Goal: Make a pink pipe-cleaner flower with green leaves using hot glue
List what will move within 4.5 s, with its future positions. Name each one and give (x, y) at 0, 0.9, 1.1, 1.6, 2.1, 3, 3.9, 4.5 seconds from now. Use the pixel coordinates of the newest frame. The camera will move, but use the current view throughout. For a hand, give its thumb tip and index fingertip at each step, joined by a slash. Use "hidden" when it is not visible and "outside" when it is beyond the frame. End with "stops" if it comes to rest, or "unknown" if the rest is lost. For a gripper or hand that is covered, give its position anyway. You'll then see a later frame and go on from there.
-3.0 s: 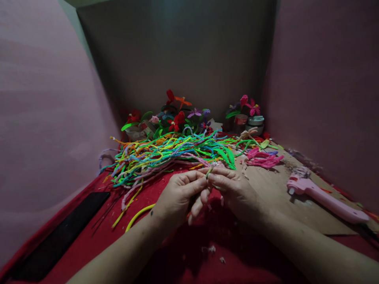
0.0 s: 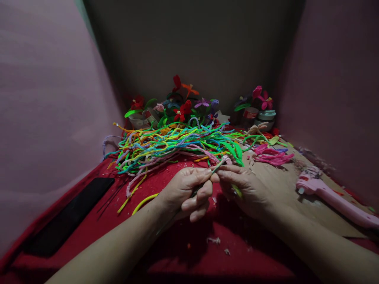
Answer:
thin wire flower stem with bead tip: (214, 170) (211, 176) (205, 184) (208, 185) (210, 180) (211, 177) (211, 177) (209, 189)
green floral tape roll: (237, 191) (239, 194) (239, 194) (248, 185) (242, 187) stops
scissors with yellow and orange handles: (148, 200) (148, 200) (162, 196) (156, 205) (184, 233) (200, 218) (193, 217) (167, 190)
left hand: (210, 172)/(219, 180) (208, 179)/(208, 186) (176, 182)/(178, 182) (158, 202)/(157, 198) (197, 256)/(195, 242) (218, 231)/(215, 231) (209, 232)/(210, 230) (167, 190)/(167, 189)
right hand: (217, 175)/(218, 177) (222, 181)/(227, 188) (220, 182)/(226, 187) (229, 171)/(232, 176) (226, 174)/(224, 175) (225, 174)/(225, 170) (224, 177)/(224, 174) (225, 178)/(222, 176)

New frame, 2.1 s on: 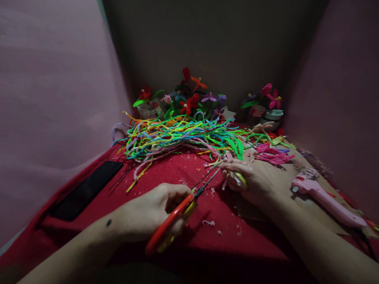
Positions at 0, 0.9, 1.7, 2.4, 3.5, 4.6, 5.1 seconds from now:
thin wire flower stem with bead tip: (210, 171) (211, 169) (211, 169) (208, 179) (224, 168) (218, 165) (212, 175)
green floral tape roll: (239, 180) (240, 180) (238, 180) (237, 181) (243, 180) hidden (257, 196)
scissors with yellow and orange handles: (185, 207) (199, 198) (193, 197) (171, 176) (162, 174) stops
left hand: (193, 229)/(193, 219) (213, 213)/(210, 214) (205, 213)/(206, 212) (170, 177)/(169, 176) (233, 177)/(236, 172) (219, 168)/(215, 175) (206, 178)/(203, 182)
right hand: (225, 167)/(223, 168) (225, 167)/(225, 164) (223, 169)/(223, 167) (224, 171)/(221, 169) (229, 165)/(223, 157) (250, 166)/(251, 164) (247, 172)/(249, 183)

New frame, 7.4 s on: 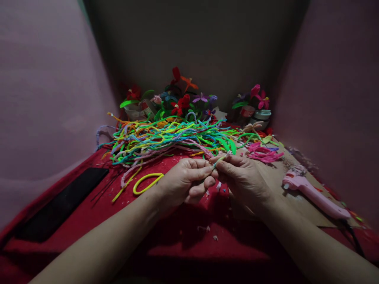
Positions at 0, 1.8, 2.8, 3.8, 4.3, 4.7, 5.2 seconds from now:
thin wire flower stem with bead tip: (215, 164) (215, 189) (221, 161) (201, 143) stops
left hand: (215, 169)/(216, 177) (135, 261)/(131, 279) (227, 173)/(221, 184) (207, 150)/(208, 155) stops
right hand: (217, 165)/(213, 163) (221, 164)/(224, 168) (223, 158)/(226, 169) (268, 137)/(261, 137) (264, 146)/(258, 147) (268, 155)/(265, 156) (268, 140)/(262, 140)

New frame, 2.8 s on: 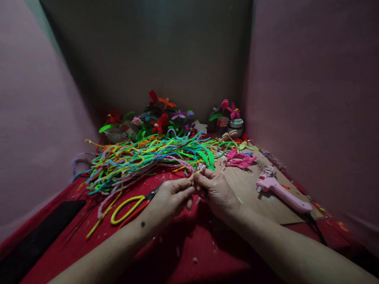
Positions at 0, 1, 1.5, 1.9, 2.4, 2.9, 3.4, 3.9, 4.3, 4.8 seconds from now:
thin wire flower stem with bead tip: (193, 177) (177, 161) (177, 163) (177, 163) (176, 162) (178, 164) (181, 167) (184, 168) (177, 161) (179, 163)
pink pipe-cleaner petal: hidden hidden hidden hidden (237, 152) (194, 167) (192, 171) (194, 170) (191, 160) (193, 162)
left hand: (199, 188)/(196, 200) (183, 167)/(185, 171) (184, 170)/(184, 172) (185, 171)/(184, 173) (183, 170)/(183, 173) (182, 167)/(187, 171) (191, 179)/(192, 181) (191, 179)/(192, 183) (188, 173)/(186, 172) (189, 175)/(187, 173)
right hand: (193, 174)/(199, 184) (238, 146)/(234, 146) (237, 154)/(234, 155) (243, 161)/(242, 162) (241, 147)/(237, 148) (198, 162)/(198, 158) (194, 165)/(194, 161) (194, 167)/(194, 167) (258, 180)/(253, 166) (280, 192)/(276, 175)

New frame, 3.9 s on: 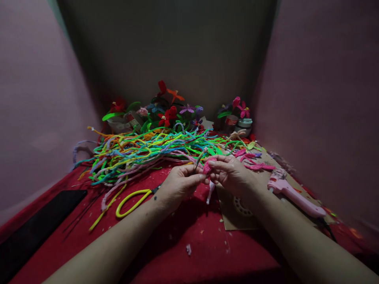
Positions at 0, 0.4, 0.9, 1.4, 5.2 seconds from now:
thin wire flower stem with bead tip: (198, 163) (190, 155) (192, 157) (189, 155) (174, 151)
pink hot glue gun: (294, 197) (294, 197) (291, 190) (311, 178) (242, 179)
pink pipe-cleaner petal: (208, 166) (204, 155) (206, 158) (205, 156) (190, 147)
left hand: (206, 175)/(206, 179) (201, 168)/(199, 167) (202, 170)/(199, 169) (202, 168)/(200, 168) (187, 158)/(186, 160)
right hand: (208, 163)/(207, 162) (275, 181)/(268, 166) (292, 194)/(287, 177) (303, 186)/(298, 183) (240, 188)/(235, 178)

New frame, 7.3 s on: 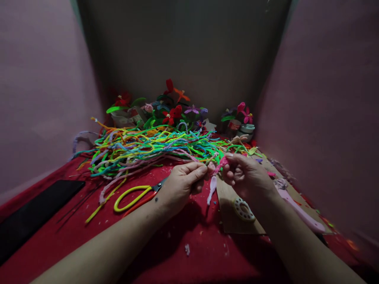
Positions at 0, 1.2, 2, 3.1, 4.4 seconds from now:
thin wire flower stem with bead tip: (207, 164) (213, 171) (213, 172) (200, 162) (203, 179)
pink pipe-cleaner petal: (223, 162) (221, 164) (221, 169) (212, 148) (221, 152)
pink pipe-cleaner petal: (271, 175) (271, 175) (271, 175) (259, 171) (229, 165)
left hand: (209, 167)/(214, 174) (212, 173)/(211, 178) (216, 176)/(220, 180) (206, 162)/(206, 171) (212, 169)/(217, 184)
right hand: (228, 156)/(230, 161) (224, 159)/(224, 164) (225, 159)/(225, 167) (266, 170)/(262, 168) (250, 162)/(244, 166)

